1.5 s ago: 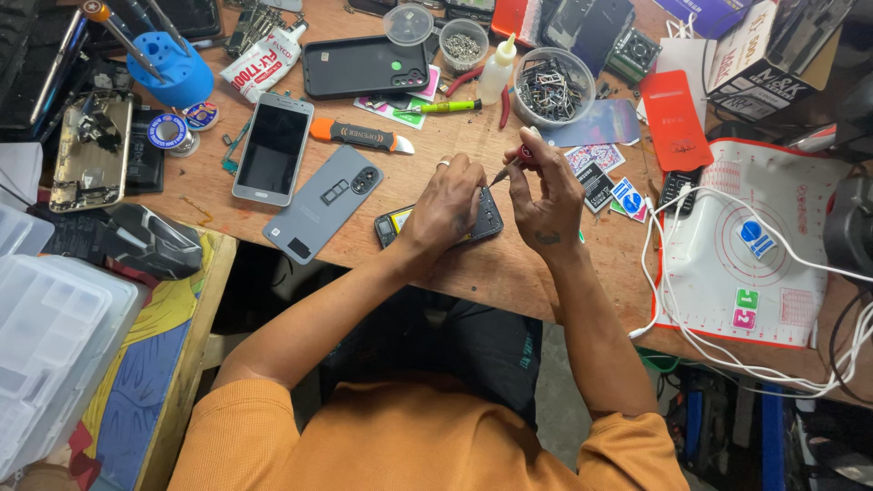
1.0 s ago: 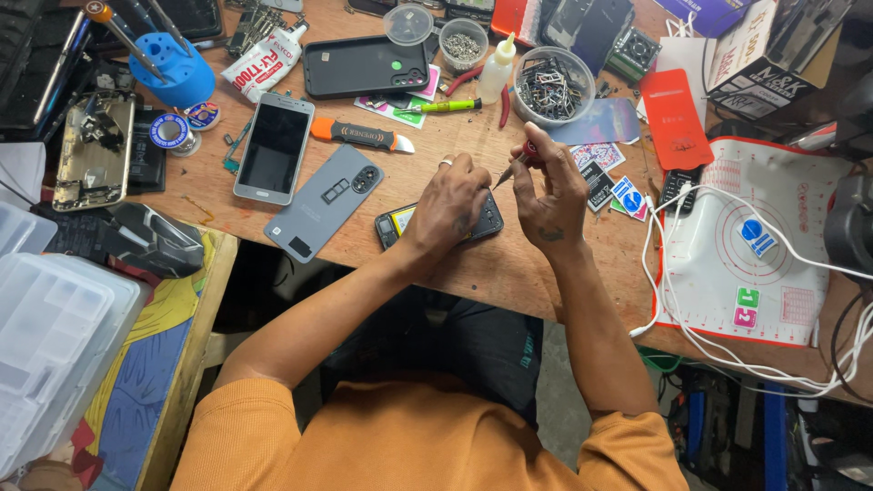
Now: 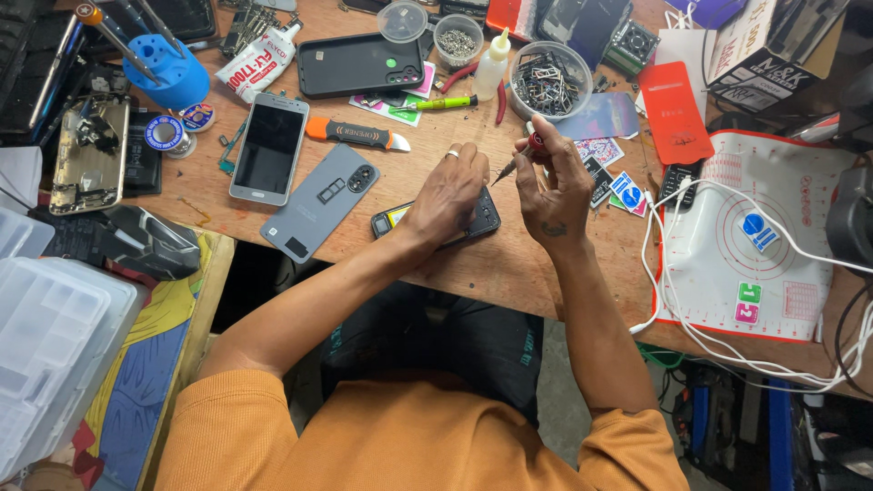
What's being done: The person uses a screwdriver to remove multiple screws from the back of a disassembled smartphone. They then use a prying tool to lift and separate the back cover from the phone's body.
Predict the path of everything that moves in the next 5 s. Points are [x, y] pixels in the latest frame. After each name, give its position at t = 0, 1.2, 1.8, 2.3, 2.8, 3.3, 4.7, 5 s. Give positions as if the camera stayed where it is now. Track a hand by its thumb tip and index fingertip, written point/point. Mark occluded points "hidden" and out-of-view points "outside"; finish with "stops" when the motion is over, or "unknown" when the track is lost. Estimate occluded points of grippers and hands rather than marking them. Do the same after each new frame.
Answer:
red-handled precision screwdriver: [521, 157] [526, 156] [527, 156] [518, 155] [528, 170] [522, 212] [522, 213] [529, 214]
left hand: [466, 200]/[480, 176] [479, 190]/[484, 181] [477, 188]/[478, 176] [471, 183]/[469, 178] [465, 193]/[472, 179] [493, 242]/[470, 168] [497, 236]/[471, 171] [484, 184]/[479, 177]
right hand: [518, 156]/[536, 117] [522, 154]/[540, 115] [524, 154]/[544, 115] [515, 156]/[532, 118] [527, 164]/[549, 140] [517, 215]/[532, 208] [520, 215]/[521, 199] [527, 216]/[531, 204]

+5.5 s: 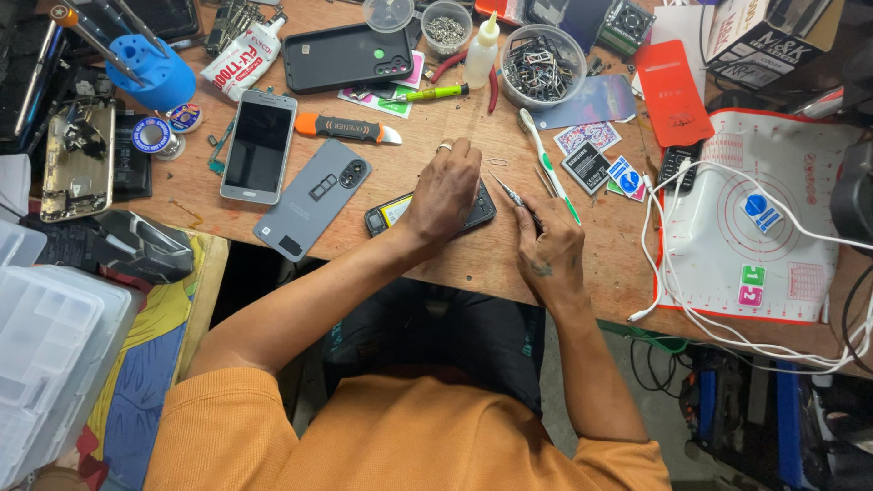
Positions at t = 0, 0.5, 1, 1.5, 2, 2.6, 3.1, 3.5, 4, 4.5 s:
red-handled precision screwdriver: [522, 206] [523, 205] [527, 205] [522, 203] [527, 206] [524, 183] [489, 158] [487, 158] stops
left hand: [474, 173]/[473, 169] [464, 182]/[475, 163] [429, 150]/[431, 160] [334, 158]/[324, 148] [331, 158]/[327, 154] [466, 256]/[442, 188] stops
right hand: [520, 209]/[523, 195] [522, 209]/[523, 193] [525, 208]/[525, 193] [524, 208]/[525, 193] [523, 211]/[525, 196] [515, 190]/[522, 178] [479, 162]/[498, 120] [476, 163]/[493, 124] [469, 168]/[476, 134] [472, 181]/[482, 137]

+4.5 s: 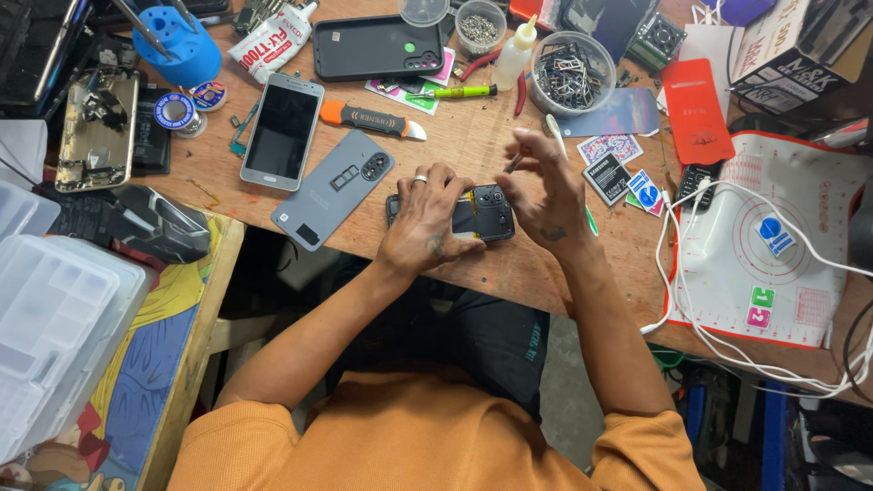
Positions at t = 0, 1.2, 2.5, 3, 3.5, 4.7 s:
red-handled precision screwdriver: [516, 160] [520, 155] [523, 164] [533, 164] [538, 164] [541, 163]
left hand: [484, 251]/[472, 186] [483, 251]/[471, 185] [495, 257]/[468, 185] [490, 188]/[488, 184] [495, 181]/[491, 179] [481, 179]/[477, 174]
right hand: [501, 178]/[519, 135] [506, 167]/[526, 127] [510, 168]/[527, 135] [524, 167]/[546, 136] [527, 167]/[548, 139] [530, 163]/[552, 133]

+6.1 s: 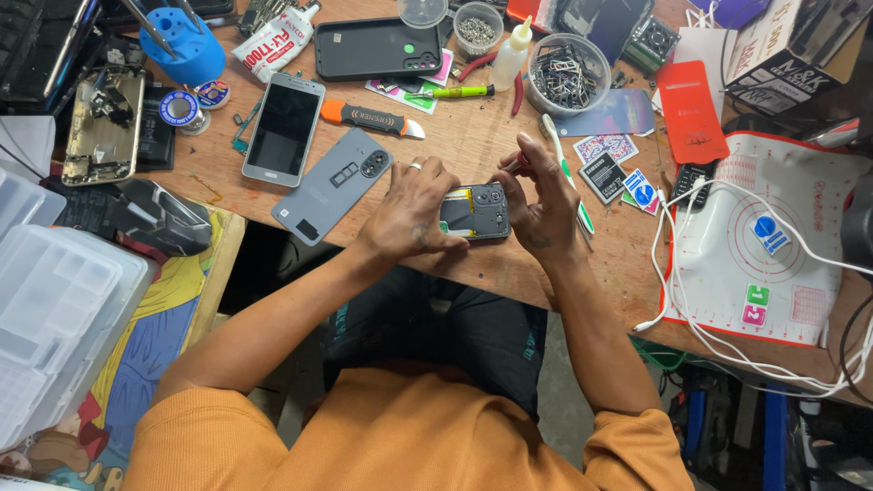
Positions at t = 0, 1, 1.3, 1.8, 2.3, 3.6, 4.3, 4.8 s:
left hand: [464, 256]/[458, 187] [483, 251]/[474, 179] [479, 245]/[477, 180] [484, 243]/[478, 181] [490, 241]/[479, 180] [491, 242]/[477, 180] [488, 189]/[482, 188] [481, 190]/[509, 153]
right hand: [499, 177]/[522, 138] [492, 171]/[512, 130] [483, 170]/[507, 132] [495, 168]/[502, 128] [498, 169]/[505, 136] [504, 168]/[517, 137] stops

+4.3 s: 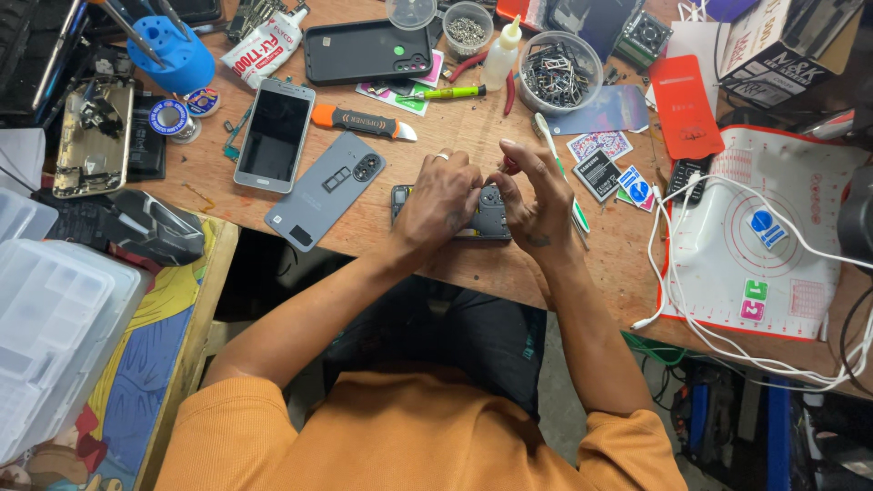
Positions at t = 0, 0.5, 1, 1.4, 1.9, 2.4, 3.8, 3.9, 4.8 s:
red-handled precision screwdriver: [502, 169] [501, 164] [536, 157] [533, 157] [526, 159] [526, 159] [522, 161] [520, 162] [493, 177]
left hand: [481, 190]/[476, 189] [475, 190]/[502, 152] [481, 187]/[482, 174] [484, 186]/[484, 174] [482, 191]/[485, 173] [418, 165]/[404, 156] [379, 164]/[362, 151] [422, 201]/[404, 159] [462, 247]/[452, 179]
right hand: [495, 173]/[507, 140] [497, 179]/[510, 136] [527, 162]/[556, 124] [521, 164]/[546, 126] [514, 166]/[535, 127] [516, 167]/[536, 129] [512, 169]/[536, 132] [508, 169]/[531, 132] [485, 178]/[498, 143]

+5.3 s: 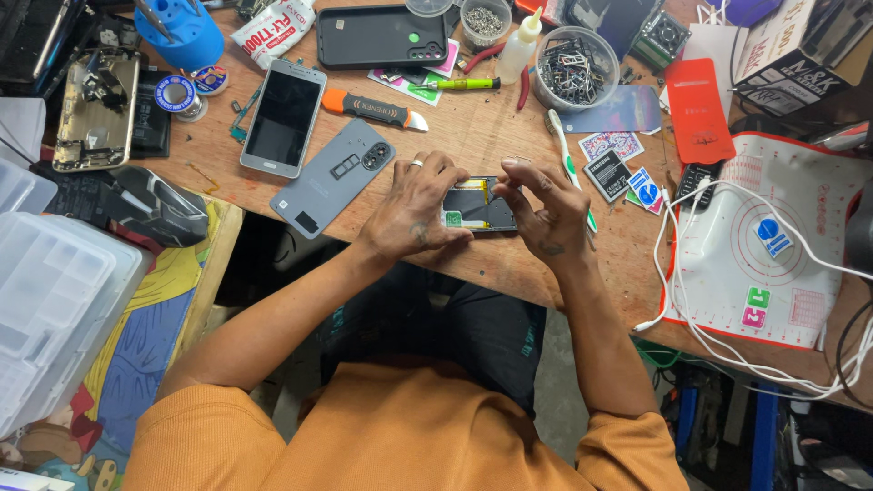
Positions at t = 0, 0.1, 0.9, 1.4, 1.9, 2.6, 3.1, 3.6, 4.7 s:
red-handled precision screwdriver: [505, 181] [503, 186] [507, 187] [511, 180] [508, 183] [506, 185] [536, 172] [541, 170] [524, 180]
left hand: [471, 248]/[465, 179] [473, 248]/[465, 180] [482, 212]/[477, 208] [486, 214]/[482, 199] [485, 215]/[481, 198] [487, 213]/[483, 199] [493, 205]/[485, 201] [476, 211]/[486, 194] [490, 208]/[494, 186]
right hand: [498, 188]/[507, 162] [499, 192]/[502, 165] [500, 188]/[506, 161] [511, 183]/[516, 151] [498, 192]/[511, 163] [495, 195]/[509, 163] [541, 170]/[559, 137] [543, 168]/[555, 139] [528, 174]/[537, 146]

